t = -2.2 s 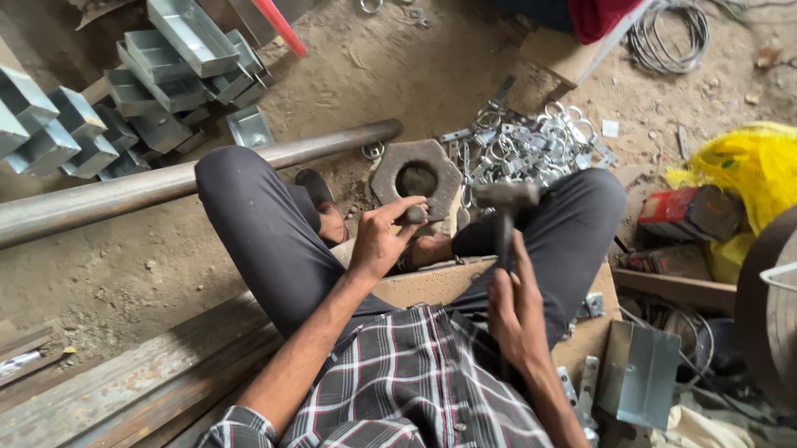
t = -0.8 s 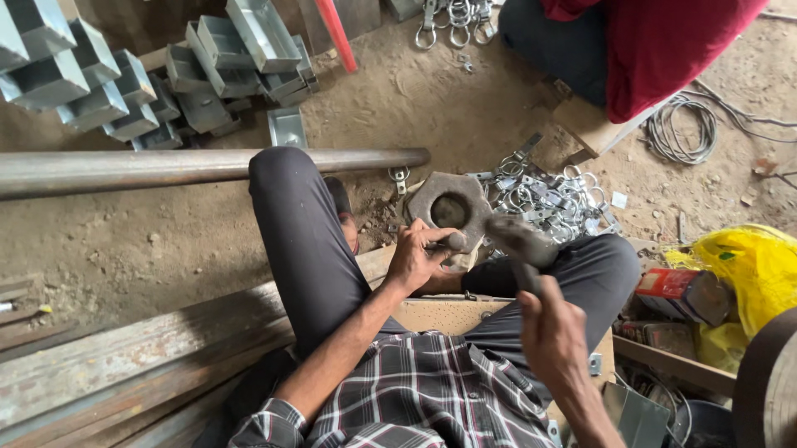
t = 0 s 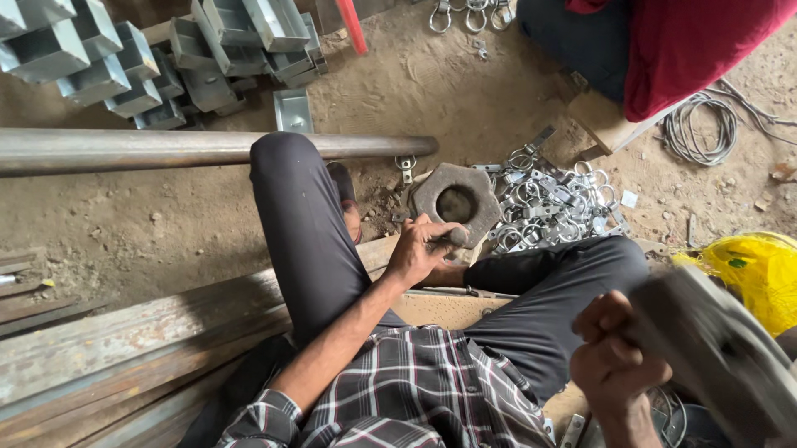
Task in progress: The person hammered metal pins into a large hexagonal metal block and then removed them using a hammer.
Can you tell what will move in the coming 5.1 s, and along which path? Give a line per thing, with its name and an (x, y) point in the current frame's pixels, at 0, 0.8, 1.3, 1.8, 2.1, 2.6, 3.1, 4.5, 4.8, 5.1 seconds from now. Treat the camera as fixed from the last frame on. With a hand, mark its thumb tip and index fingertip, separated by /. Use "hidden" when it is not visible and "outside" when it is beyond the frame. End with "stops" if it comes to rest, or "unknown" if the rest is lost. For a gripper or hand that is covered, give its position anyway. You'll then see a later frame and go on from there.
hammer with dark handle: (691, 355) (492, 264) (550, 307) (553, 305) stops
steel punch rod: (451, 238) (451, 233) (431, 209) (458, 216) (453, 246) (444, 288) (437, 325) (437, 325) (437, 325) hidden
small metal plate with hole: hidden hidden (448, 229) (448, 229) (448, 229) (448, 229) hidden (439, 174) (432, 168) (438, 173)
left hand: (458, 248)/(462, 231) (457, 239)/(456, 221) (430, 185)/(430, 212) (468, 205)/(458, 235) (459, 238)/(445, 262) (454, 321)/(445, 316) (466, 252)/(463, 251) (444, 176)/(454, 162) (441, 174)/(444, 166) (445, 185)/(439, 169)
right hand: (597, 316)/(587, 318) (510, 283)/(510, 282) (547, 314)/(535, 332) (550, 310)/(535, 330) stops

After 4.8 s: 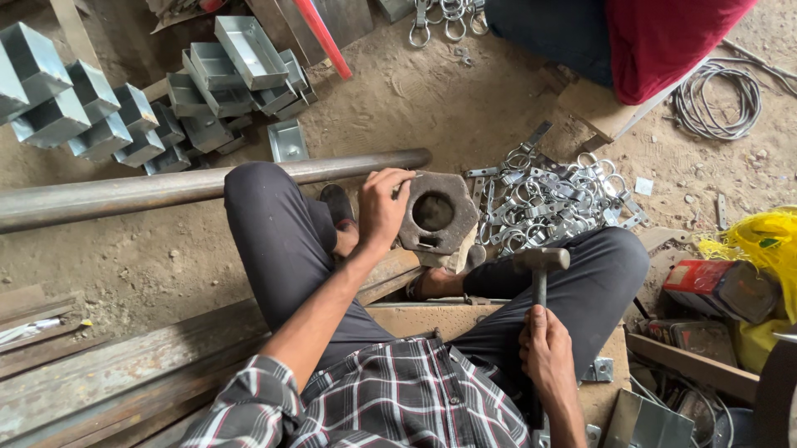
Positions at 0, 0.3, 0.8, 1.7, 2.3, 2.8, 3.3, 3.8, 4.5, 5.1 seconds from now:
hammer with dark handle: (539, 301) (540, 300) (492, 248) (435, 206) (431, 202) (462, 217) (570, 292) (564, 290) (556, 275) (554, 279)
small metal plate with hole: (408, 178) (417, 182) (422, 185) (422, 185) (422, 185) (420, 186) (403, 150) (457, 55) stops
small metal plate with hole: hidden hidden hidden hidden hidden hidden (430, 249) (430, 249) (428, 236) (427, 202)
left hand: (410, 185)/(412, 176) (418, 194)/(409, 180) (388, 187)/(394, 185) (385, 189)/(395, 205) (385, 192)/(395, 209) (408, 194)/(397, 187) (400, 146)/(400, 143) (449, 78)/(451, 65) (430, 232)/(427, 227) (417, 207)/(420, 198)
right hand: (537, 305)/(524, 329) (537, 305)/(525, 328) (492, 267)/(493, 283) (435, 223)/(446, 232) (431, 222)/(443, 222) (466, 235)/(469, 252) (566, 304)/(546, 318) (563, 299)/(543, 313) (554, 279)/(541, 301) (553, 282)/(538, 304)

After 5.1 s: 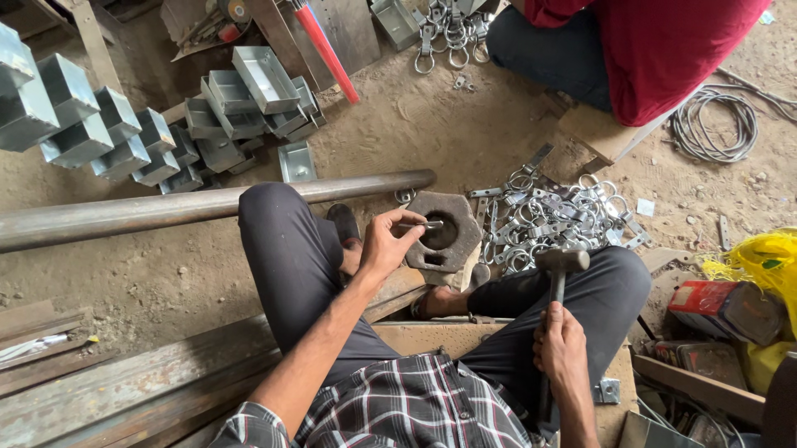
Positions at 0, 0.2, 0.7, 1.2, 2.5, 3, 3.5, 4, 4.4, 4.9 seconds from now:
hammer with dark handle: (557, 300) (555, 300) (555, 301) (554, 300) (431, 223) (502, 254) (528, 288) (459, 236) (427, 232) (512, 262)
small metal plate with hole: (431, 224) (433, 221) (414, 215) (409, 209) hidden (416, 214) (410, 214) (410, 208) (414, 207) (419, 207)
left hand: (422, 230)/(424, 221) (422, 226)/(424, 217) (406, 213)/(405, 205) (419, 214)/(401, 198) (438, 258)/(395, 213) (428, 223)/(408, 195) (424, 222)/(404, 203) (436, 244)/(387, 209) (434, 248)/(389, 211) (425, 218)/(409, 196)
right hand: (556, 302)/(542, 324) (555, 304)/(540, 325) (555, 304)/(539, 325) (554, 303)/(540, 326) (430, 242)/(445, 247) (502, 270)/(503, 289) (524, 293)/(515, 313) (461, 258)/(472, 254) (428, 246)/(444, 248) (515, 281)/(511, 294)

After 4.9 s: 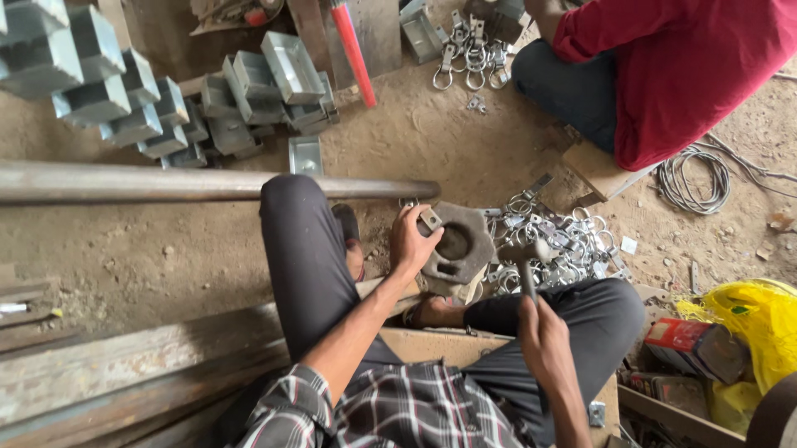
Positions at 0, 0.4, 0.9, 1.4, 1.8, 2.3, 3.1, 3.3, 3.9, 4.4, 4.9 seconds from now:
hammer with dark handle: (527, 284) (569, 374) (571, 374) (582, 358) (579, 356) (583, 361) (582, 363) (583, 363) (582, 365) stops
large hexagonal metal block: (455, 243) (455, 243) (455, 243) (454, 246) (451, 242) (489, 276) (488, 276) (485, 276) (486, 278) (482, 278) (488, 267)
small metal plate with hole: (430, 219) (435, 180) (453, 141) (469, 106) stops
left hand: (441, 230)/(427, 207) (455, 185)/(443, 169) (456, 132)/(439, 132) (420, 198)/(424, 213) (437, 226)/(445, 239) (484, 261)/(446, 268) (484, 260)/(448, 269) (478, 260)/(449, 270) (475, 258)/(424, 261) (470, 257)/(421, 261) (479, 246)/(464, 256)
right hand: (529, 302)/(520, 315) (560, 374)/(547, 385) (576, 379)/(556, 383) (583, 361)/(564, 379) (586, 363)/(564, 376) (584, 363)/(562, 377) (586, 363)/(566, 379) (587, 363)/(565, 379) (586, 364)/(564, 379) stops

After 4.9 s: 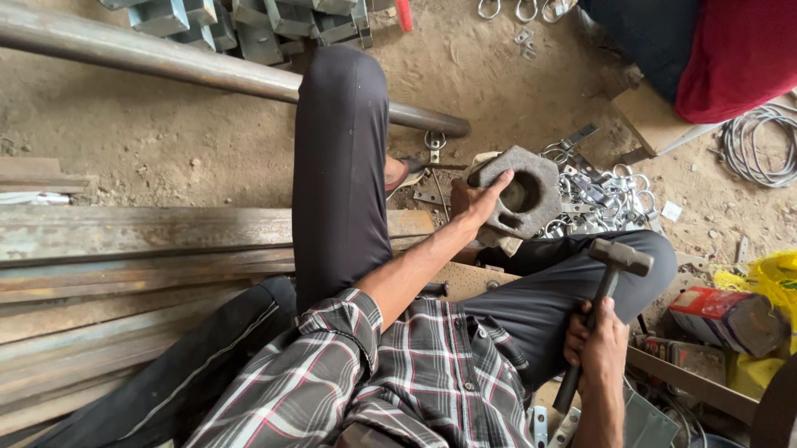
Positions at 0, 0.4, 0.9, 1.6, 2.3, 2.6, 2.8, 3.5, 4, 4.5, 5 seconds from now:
hammer with dark handle: (601, 300) (598, 295) (598, 296) (591, 299) (601, 283) (649, 334) (661, 397) (592, 432) (577, 386) stops
large hexagonal metal block: (518, 192) (514, 194) (516, 193) (494, 180) (478, 177) (466, 172) (463, 175) (454, 173) (453, 171) (458, 170) (519, 153)
small metal plate with hole: hidden hidden hidden hidden hidden hidden (586, 355) (586, 355) (586, 355) (588, 352) (599, 302)
left hand: (510, 176)/(493, 192) (503, 180)/(494, 196) (508, 177)/(487, 204) (484, 163)/(468, 178) (470, 161)/(459, 173) (460, 167)/(444, 174) (453, 170)/(439, 160) (444, 170)/(431, 157) (444, 165)/(430, 168) (448, 166)/(435, 161) (495, 203)/(513, 210)
right hand: (611, 298)/(583, 312) (605, 296)/(579, 310) (608, 295)/(583, 309) (601, 301)/(573, 313) (594, 299)/(567, 309) (592, 345)/(580, 334) (594, 406)/(601, 402) (533, 424)/(548, 406) (583, 376)/(588, 373) (574, 358)/(582, 361) (586, 308)/(602, 311)

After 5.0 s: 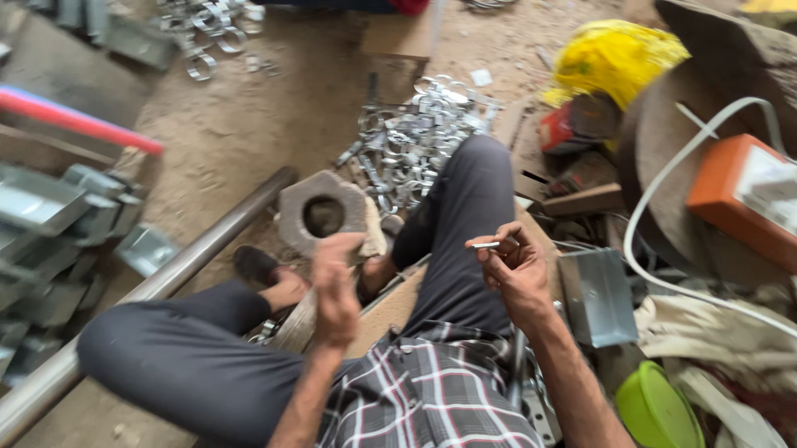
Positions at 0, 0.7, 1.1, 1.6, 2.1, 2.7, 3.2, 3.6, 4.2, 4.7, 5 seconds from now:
hammer with dark handle: (518, 358) (518, 358) (520, 338) (524, 336) (542, 326) (470, 262) stops
steel punch rod: hidden hidden hidden hidden hidden (383, 319) (364, 269) (307, 226) (320, 224) (293, 221) (295, 219)
small metal plate with hole: (486, 245) (332, 228) stops
left hand: (338, 260)/(362, 240) (339, 237)/(333, 227) (355, 269)/(352, 249) outside/(387, 441) (375, 317)/(373, 309) (380, 325)/(369, 314) (362, 263)/(369, 257) (329, 227)/(316, 233) (338, 230)/(333, 223) (321, 213)/(315, 219) (304, 209)/(305, 201)
right hand: (485, 250)/(498, 240) (530, 251)/(536, 244) (522, 283)/(541, 309) (531, 289)/(534, 319) (547, 303)/(538, 315) (476, 253)/(474, 261) stops

